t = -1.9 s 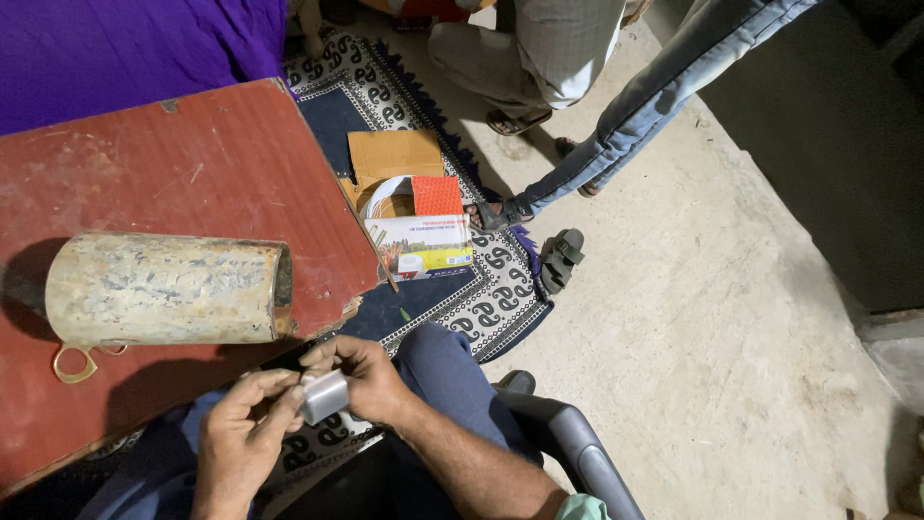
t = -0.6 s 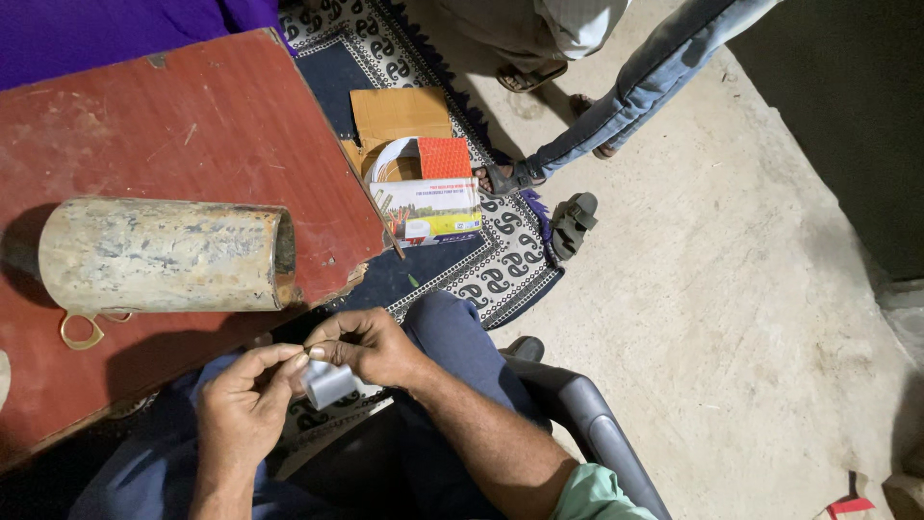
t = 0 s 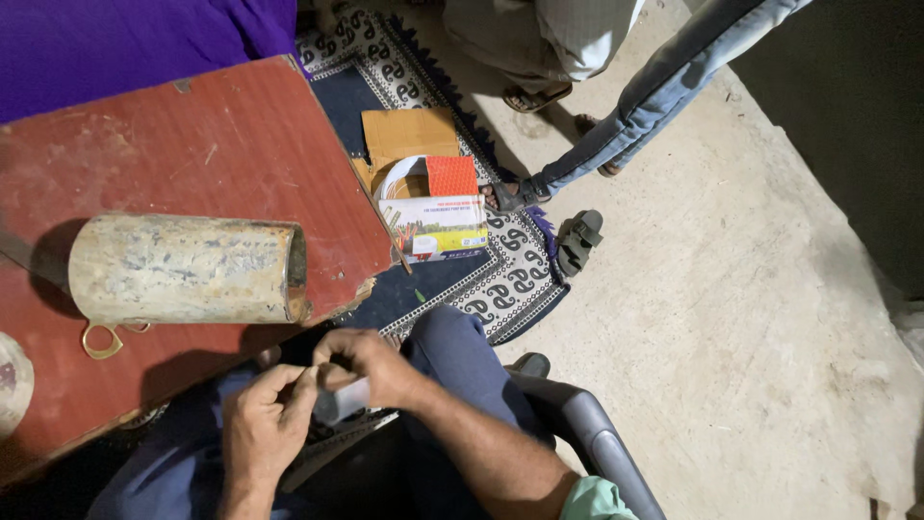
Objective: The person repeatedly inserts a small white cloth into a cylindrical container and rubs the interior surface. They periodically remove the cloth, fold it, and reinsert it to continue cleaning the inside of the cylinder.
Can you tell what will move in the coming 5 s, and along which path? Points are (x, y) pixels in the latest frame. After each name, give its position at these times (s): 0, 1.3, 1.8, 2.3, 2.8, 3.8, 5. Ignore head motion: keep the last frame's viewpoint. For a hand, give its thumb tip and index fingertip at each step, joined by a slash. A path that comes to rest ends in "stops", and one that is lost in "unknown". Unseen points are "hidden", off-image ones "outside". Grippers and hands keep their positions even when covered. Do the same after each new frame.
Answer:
translucent white strip: (341, 400) (339, 394) (332, 373) (324, 351) (324, 370) (289, 376) (278, 291)
left hand: (312, 373)/(305, 374) (327, 379)/(331, 388) (312, 368)/(304, 385) (311, 357)/(320, 353) (314, 370)/(311, 364) (264, 369)/(267, 362) (211, 371)/(204, 365)
right hand: (326, 376)/(326, 367) (336, 372)/(331, 367) (330, 363)/(332, 357) (343, 345)/(337, 341) (330, 368)/(324, 354) (298, 393)/(288, 364) (288, 301)/(289, 290)

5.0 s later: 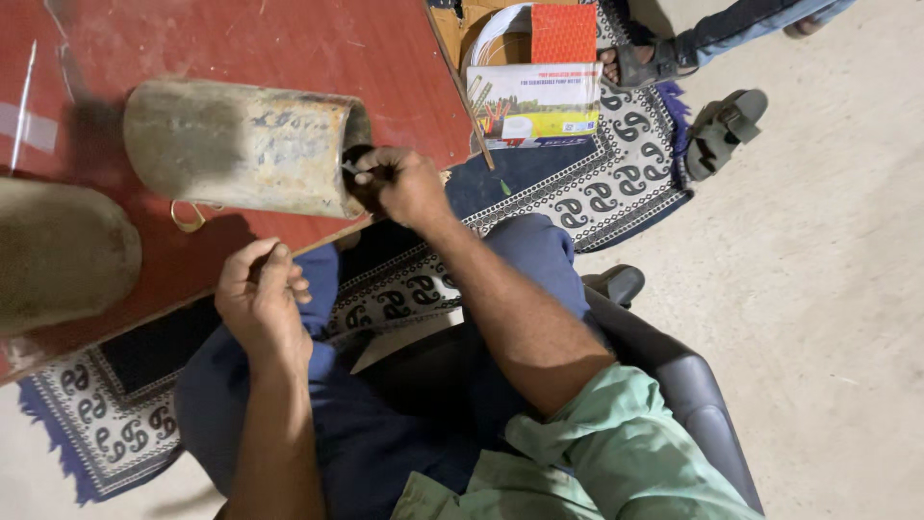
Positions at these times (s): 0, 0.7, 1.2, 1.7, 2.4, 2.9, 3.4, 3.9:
left hand: (283, 250)/(276, 243) (289, 259)/(276, 252) (302, 258)/(288, 248) (316, 256)/(302, 245) (325, 258)/(313, 244) (330, 260)/(319, 245) (334, 260)/(326, 245) (340, 260)/(333, 247)
right hand: (362, 180)/(362, 167) (337, 194)/(333, 172) (341, 189)/(330, 170) (346, 197)/(343, 177) (344, 196)/(336, 174) (344, 197)/(335, 167) (349, 200)/(338, 168) (349, 201)/(346, 179)

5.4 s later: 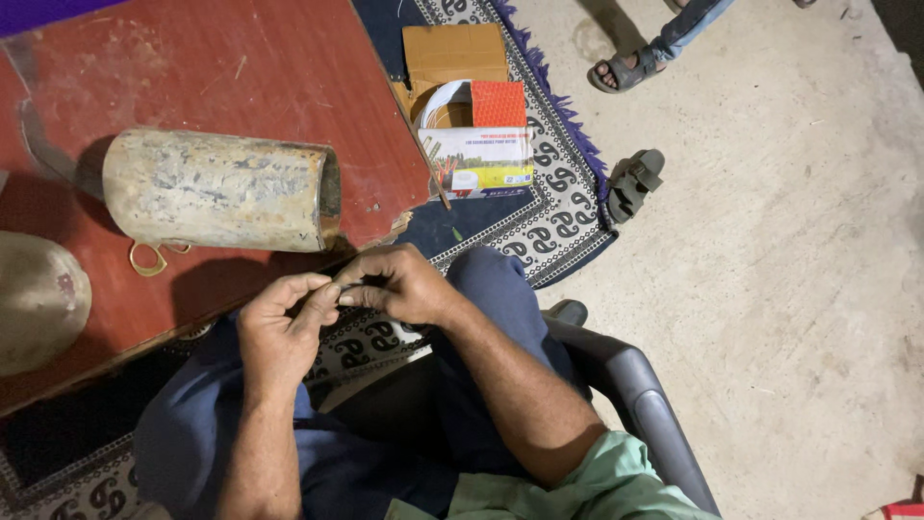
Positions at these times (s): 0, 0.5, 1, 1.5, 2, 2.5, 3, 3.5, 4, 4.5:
translucent white strip: (338, 295) (336, 289) (319, 288) (307, 220) hidden hidden hidden hidden hidden hidden
left hand: (333, 286)/(330, 281) (330, 289)/(328, 278) (313, 287)/(308, 287) (273, 285)/(258, 279) (288, 289)/(261, 272) (293, 292)/(268, 274) (289, 295)/(265, 274) (272, 297)/(251, 278) (262, 301)/(245, 284) (263, 305)/(250, 286)
right hand: (344, 299)/(339, 285) (342, 291)/(346, 283) (333, 292)/(329, 282) (330, 235)/(316, 216) (315, 252)/(307, 223) (314, 253)/(309, 228) (320, 246)/(319, 237) (312, 252)/(313, 242) (307, 250)/(312, 239) (303, 248)/(309, 234)

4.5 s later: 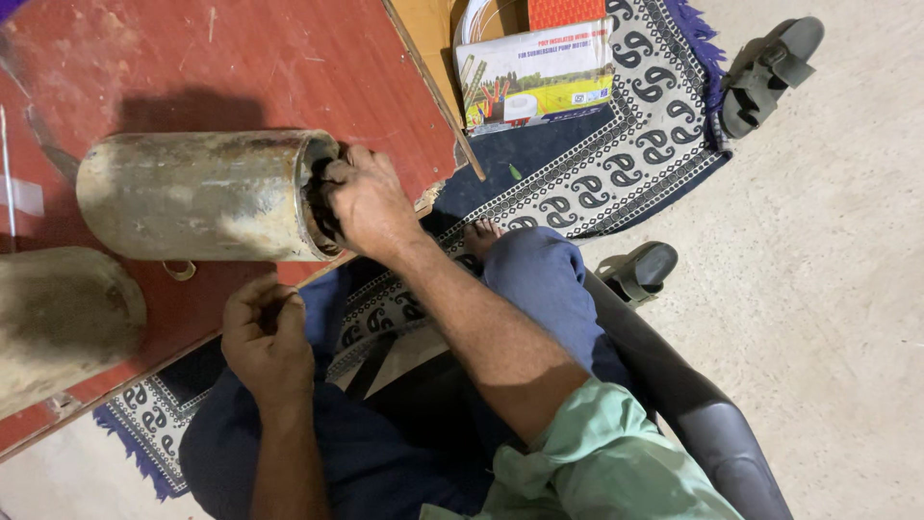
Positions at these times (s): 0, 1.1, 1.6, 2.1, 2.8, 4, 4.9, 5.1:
short worn metal cylinder: (208, 195) (208, 195) (208, 195) (208, 195) (208, 195) (210, 201) (218, 200) (235, 193)
left hand: (293, 296)/(276, 279) (303, 298)/(283, 275) (302, 300)/(281, 274) (298, 301)/(275, 273) (97, 219)/(110, 215) (156, 198)/(175, 196) (171, 181)/(188, 182) (135, 181)/(149, 181)
right hand: (330, 223)/(334, 206) (338, 221)/(340, 208) (334, 217)/(338, 207) (343, 210)/(338, 198) (345, 221)/(341, 209) (336, 227)/(337, 210) (355, 226)/(348, 211) (361, 213)/(349, 191)

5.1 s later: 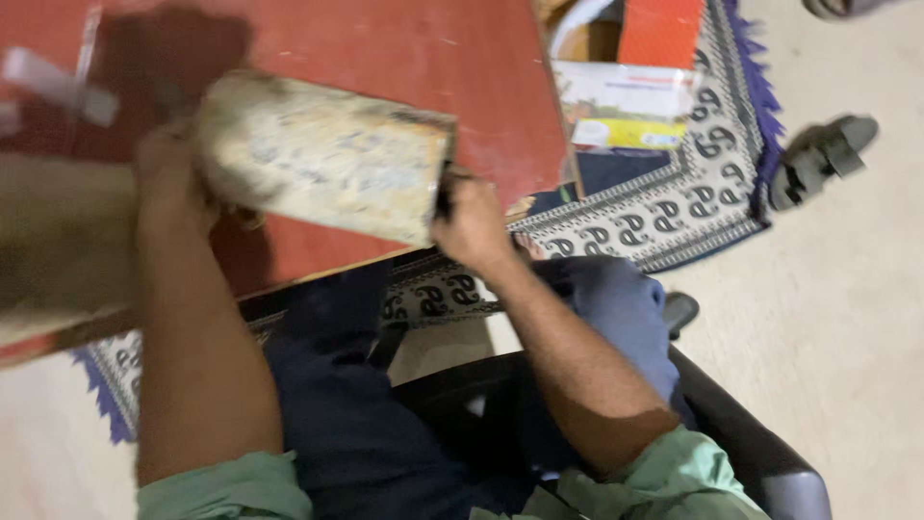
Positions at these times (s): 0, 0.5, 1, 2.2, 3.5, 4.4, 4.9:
translucent white strip: (61, 87) (61, 87) (39, 67) (204, 180) (255, 194) (481, 273) (503, 281)
left hand: (209, 117)/(220, 120) (213, 138)/(141, 108) (167, 76)/(57, 50) (213, 157)/(171, 143) (317, 126)/(215, 64) (475, 216)/(460, 201) (486, 242)/(478, 230)
right hand: (435, 205)/(428, 181) (493, 169)/(496, 159) (488, 152)/(484, 144) (505, 179)/(512, 164) (408, 149)/(425, 107) (514, 294)/(514, 288) (499, 253)/(497, 219)

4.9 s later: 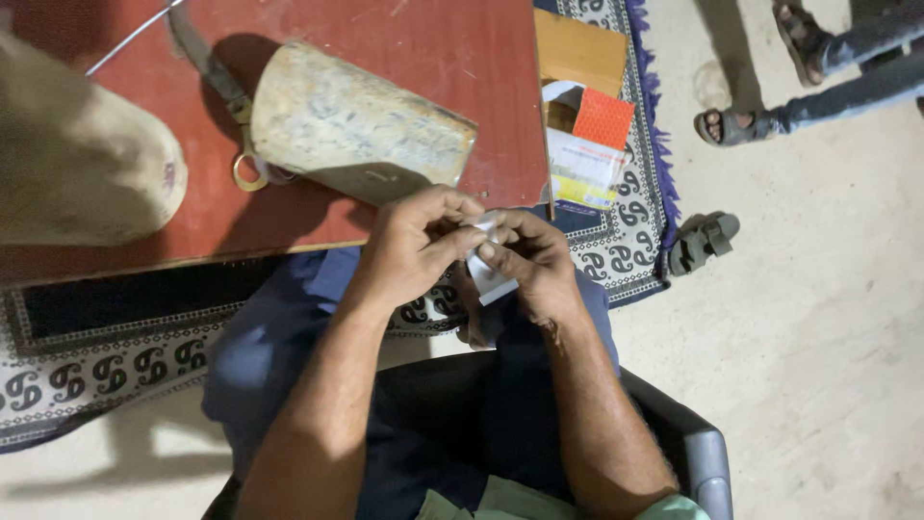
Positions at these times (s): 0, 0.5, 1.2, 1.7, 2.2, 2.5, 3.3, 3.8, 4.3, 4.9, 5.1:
translucent white strip: (489, 267) (488, 264) (460, 280) (474, 284) (475, 295) (471, 269) (490, 257) (483, 316) (468, 312) (472, 303) (476, 304)
left hand: (481, 232)/(475, 222) (466, 239)/(463, 233) (464, 243)/(471, 233) (476, 257)/(475, 231) (472, 251)/(471, 239) (466, 247)/(474, 238) (498, 222)/(496, 223) (515, 284)/(507, 289) (498, 269)/(493, 282) (509, 278)/(496, 277) (512, 281)/(499, 282)
right hand: (482, 250)/(483, 222) (478, 244)/(473, 234) (479, 253)/(475, 238) (485, 252)/(486, 237) (486, 251)/(485, 246) (494, 247)/(486, 240) (536, 248)/(532, 250) (527, 304)/(525, 288) (522, 298)/(514, 281) (510, 279)/(511, 278) (517, 278)/(511, 274)

